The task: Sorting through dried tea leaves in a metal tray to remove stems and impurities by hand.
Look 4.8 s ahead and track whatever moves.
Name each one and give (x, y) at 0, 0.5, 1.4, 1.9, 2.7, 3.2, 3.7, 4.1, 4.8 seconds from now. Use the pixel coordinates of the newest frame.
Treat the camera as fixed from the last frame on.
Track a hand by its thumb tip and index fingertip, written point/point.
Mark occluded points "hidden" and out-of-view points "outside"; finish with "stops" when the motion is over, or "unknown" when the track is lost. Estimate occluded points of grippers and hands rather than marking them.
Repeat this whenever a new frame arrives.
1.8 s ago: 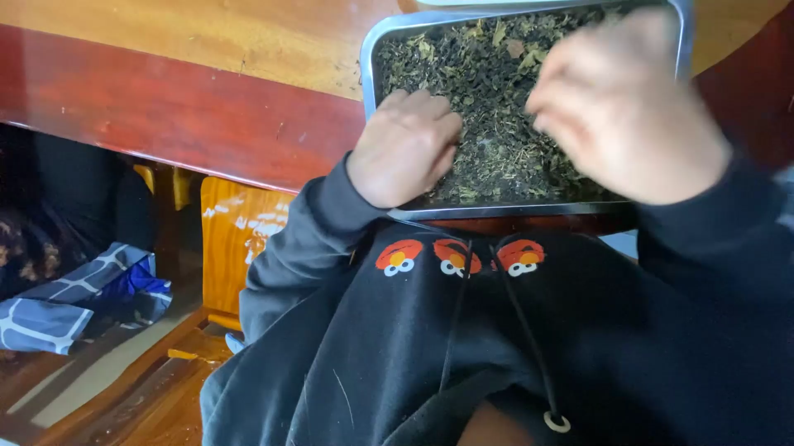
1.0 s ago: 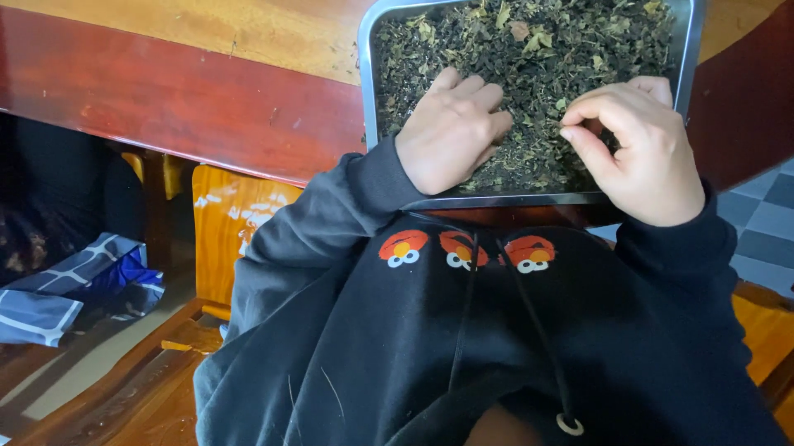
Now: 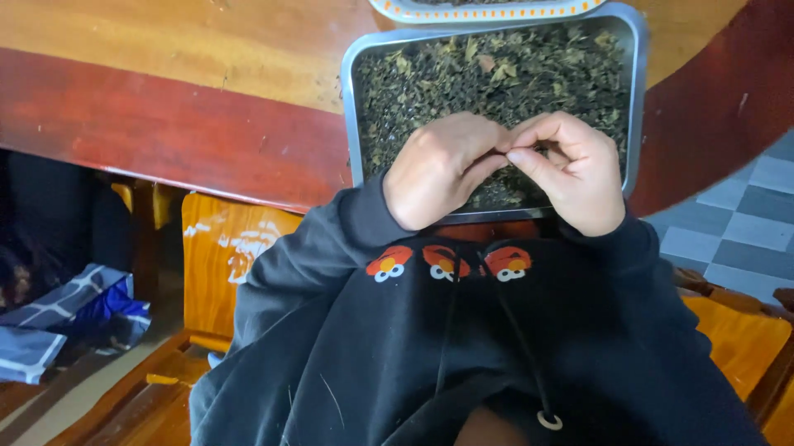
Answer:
dried tea leaves: (494, 99) (494, 99) (494, 99) (494, 99) (494, 99) (494, 99) (494, 99) (508, 106) (523, 108)
left hand: (510, 154)/(507, 150) (501, 142)/(498, 141) (493, 151)/(495, 144) (444, 150)/(446, 149) (405, 136)/(426, 139) (467, 164)/(465, 160) (480, 77)/(497, 23) (525, 161)/(553, 143) (439, 144)/(449, 133)
right hand: (509, 149)/(515, 145) (519, 159)/(506, 139) (513, 155)/(512, 152) (511, 156)/(505, 152) (474, 149)/(474, 158) (469, 169)/(473, 148) (606, 119)/(608, 105) (651, 115)/(650, 113) (649, 167)/(658, 141)

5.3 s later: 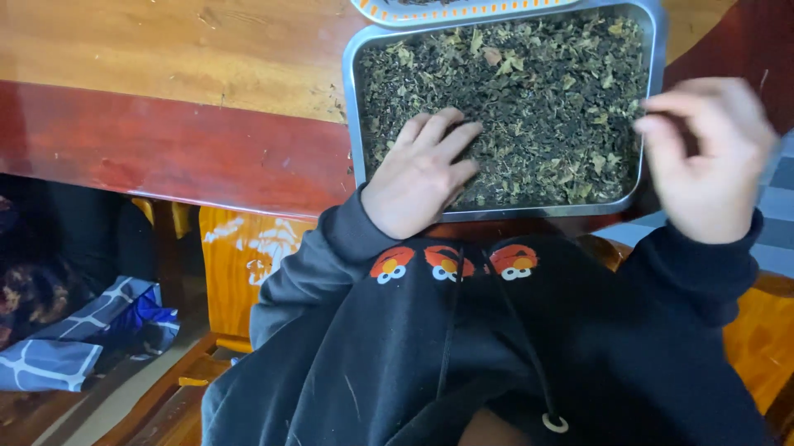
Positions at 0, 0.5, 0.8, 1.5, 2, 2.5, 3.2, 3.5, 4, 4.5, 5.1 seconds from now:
left hand: (470, 172)/(469, 166) (448, 170)/(444, 167) (450, 167)/(445, 163) (472, 171)/(497, 147) (462, 155)/(453, 158) (452, 157)/(448, 158) (449, 152)/(447, 154) (445, 144)/(442, 145) (452, 139)/(449, 145) (456, 143)/(457, 137) (452, 149)/(448, 145)
right hand: (642, 113)/(649, 103) (508, 141)/(515, 124) (526, 144)/(531, 135) (507, 141)/(511, 139) (521, 137)/(528, 137) unknown

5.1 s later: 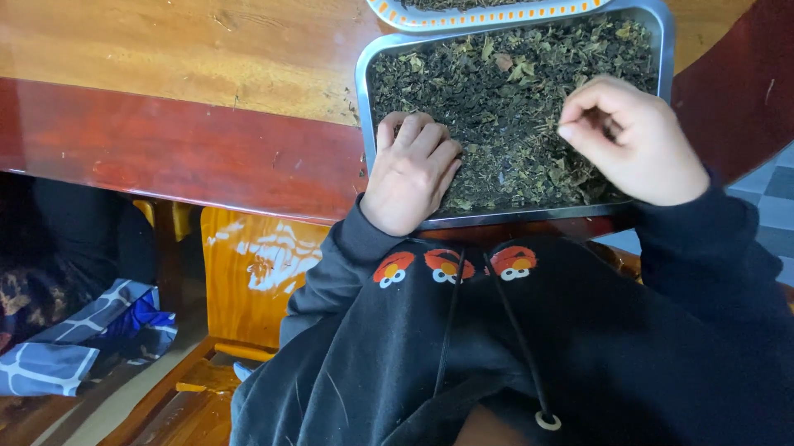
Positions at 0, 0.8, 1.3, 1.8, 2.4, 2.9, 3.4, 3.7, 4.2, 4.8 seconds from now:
dried tea leaves: (511, 118) (511, 118) (505, 112) (504, 114) (506, 115) (506, 115) (506, 115) (494, 121) (503, 118) (504, 130)
left hand: (458, 153)/(455, 149) (455, 155)/(454, 152) (451, 157)/(450, 155) (453, 156)/(450, 154) (454, 156)/(451, 153) (451, 157)/(448, 154) (448, 163)/(447, 156) (440, 131)/(441, 74) (474, 130)/(490, 90) (437, 147)/(442, 134)
right hand: (568, 124)/(568, 129) (593, 120)/(583, 118) (543, 118)/(543, 118) (528, 119)/(533, 117) (551, 127)/(537, 123) (544, 135)/(544, 134) unknown

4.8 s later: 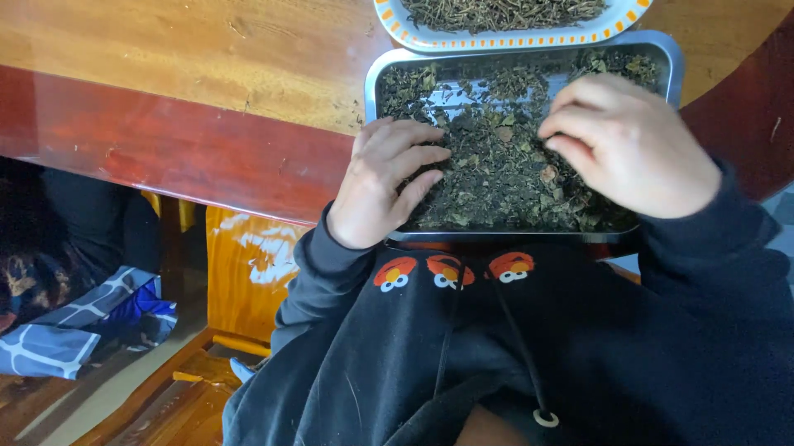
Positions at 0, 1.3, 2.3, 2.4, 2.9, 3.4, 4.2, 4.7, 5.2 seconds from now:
dried tea leaves: (509, 155) (521, 141) (521, 141) (521, 141) (521, 141) (524, 145) (509, 144) stops
left hand: (442, 169)/(448, 157) (431, 70)/(437, 80) (480, 65)/(489, 73) (483, 69)/(490, 69) (509, 120)/(529, 112) (502, 126)/(507, 135) (443, 94)/(439, 95) (421, 106)/(431, 100) (427, 136)/(419, 135)
right hand: (550, 145)/(548, 132) (564, 174)/(556, 169) (564, 185)/(553, 178) (564, 184)/(554, 177) (569, 182)/(562, 173) (585, 180)/(580, 162) (537, 144)/(545, 150) (552, 131)/(560, 138) (592, 124)/(586, 128)

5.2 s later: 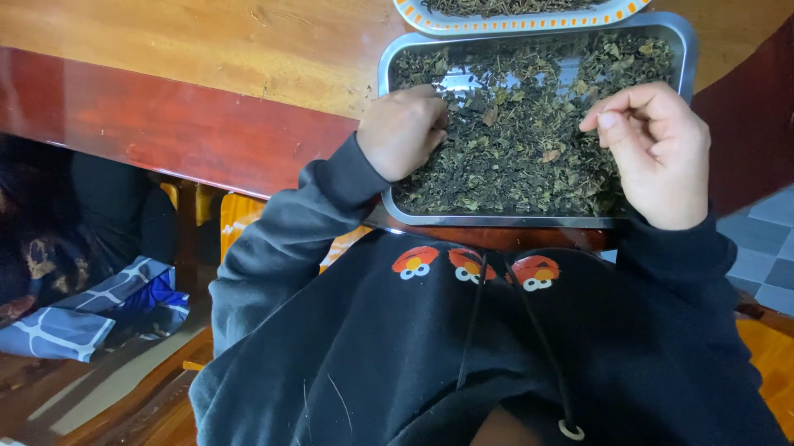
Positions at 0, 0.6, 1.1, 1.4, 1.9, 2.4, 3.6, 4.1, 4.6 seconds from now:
left hand: (441, 131)/(433, 129) (454, 120)/(439, 126) (474, 99)/(488, 105) (511, 120)/(502, 111) (500, 115)/(486, 125) (486, 31)/(486, 27) (496, 58)/(492, 66) (494, 50)/(488, 52) (493, 22)/outside
right hand: (606, 113)/(600, 117) (617, 113)/(613, 117) (634, 116)/(637, 108) (646, 110)/(643, 105) outside/(655, 15) (596, 179)/(594, 91) (595, 167)/(595, 102) (586, 157)/(581, 115) (573, 164)/(566, 141)

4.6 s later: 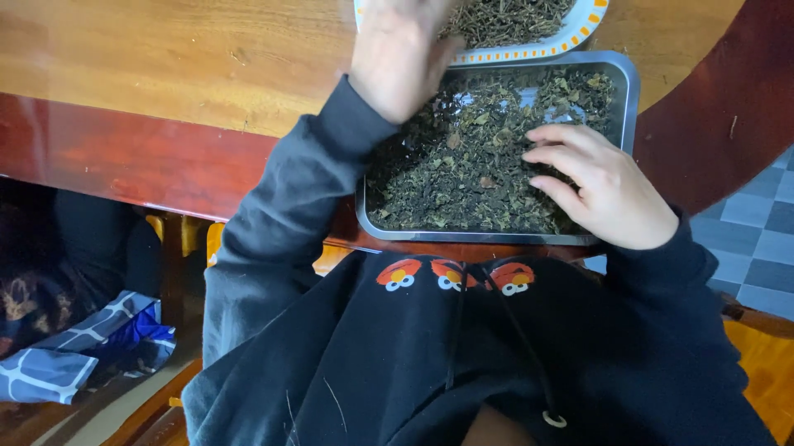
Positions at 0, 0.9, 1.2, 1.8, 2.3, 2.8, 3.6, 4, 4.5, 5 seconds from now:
left hand: (454, 56)/(461, 32) (456, 42)/(446, 27) (458, 97)/(462, 101) (448, 71)/(470, 51) (415, 202)/(425, 100) (417, 224)/(430, 118) (428, 216)/(427, 158) (398, 218)/(400, 159) (450, 179)/(474, 139) (447, 226)/(455, 144)
right hand: (536, 179)/(528, 159) (563, 172)/(557, 152) (560, 173)/(554, 154) (559, 177)/(556, 155) (547, 228)/(540, 145) (541, 211)/(521, 139) (564, 163)/(563, 106) (546, 209)/(539, 136) (507, 186)/(498, 134) (575, 164)/(580, 125)

